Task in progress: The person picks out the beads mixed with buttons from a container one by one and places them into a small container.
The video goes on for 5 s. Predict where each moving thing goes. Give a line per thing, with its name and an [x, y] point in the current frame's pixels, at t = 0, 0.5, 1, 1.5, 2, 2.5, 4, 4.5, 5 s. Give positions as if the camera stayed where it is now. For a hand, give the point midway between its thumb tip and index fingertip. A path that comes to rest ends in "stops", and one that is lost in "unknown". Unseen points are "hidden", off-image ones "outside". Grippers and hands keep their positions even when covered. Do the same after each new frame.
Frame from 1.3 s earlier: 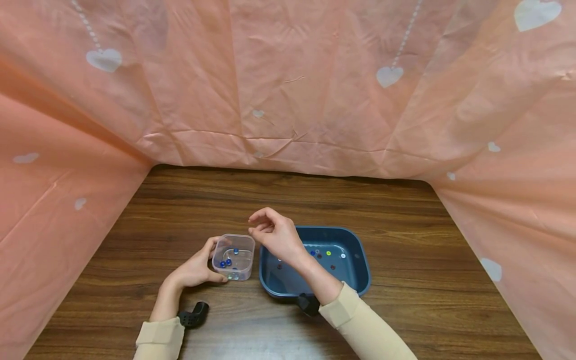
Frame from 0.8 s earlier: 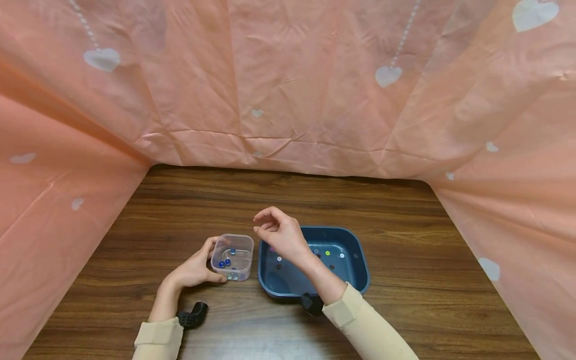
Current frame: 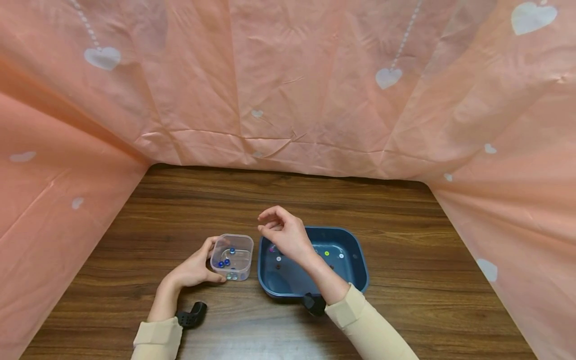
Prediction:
right hand: [264, 223] [269, 224] [274, 225] [281, 226] [289, 229] [290, 232] [287, 244] stops

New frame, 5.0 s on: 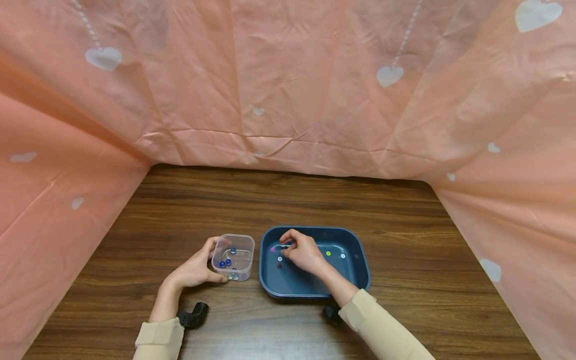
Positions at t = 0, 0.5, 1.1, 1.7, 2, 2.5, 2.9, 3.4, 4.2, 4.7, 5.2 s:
blue glass bead: [283, 251] [283, 251] [285, 249] [285, 249] [285, 250] [286, 249] [287, 246] [288, 243] [288, 237] stops
right hand: [286, 248] [286, 249] [288, 250] [287, 250] [287, 250] [288, 249] [289, 247] [291, 244] [292, 238] stops

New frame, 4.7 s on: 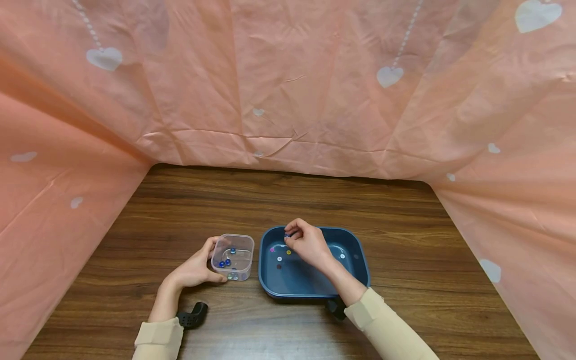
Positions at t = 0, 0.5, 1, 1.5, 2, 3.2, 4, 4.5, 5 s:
blue glass bead: [287, 235] [285, 235] [284, 234] [279, 232] [272, 231] [255, 229] [242, 228] [237, 227] [235, 227]
right hand: [291, 236] [289, 236] [286, 235] [281, 233] [276, 233] [257, 230] [246, 229] [241, 228] [239, 228]

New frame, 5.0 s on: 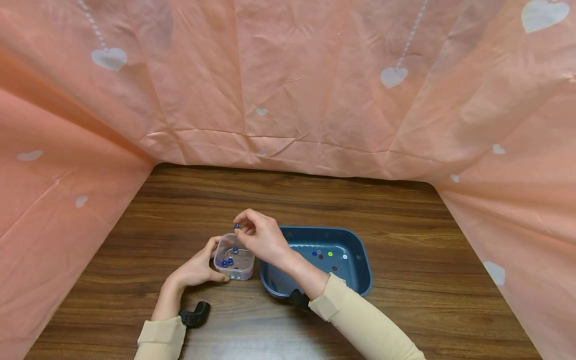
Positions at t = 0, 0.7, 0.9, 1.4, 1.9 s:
blue glass bead: [237, 226] [236, 237] [228, 242] hidden hidden

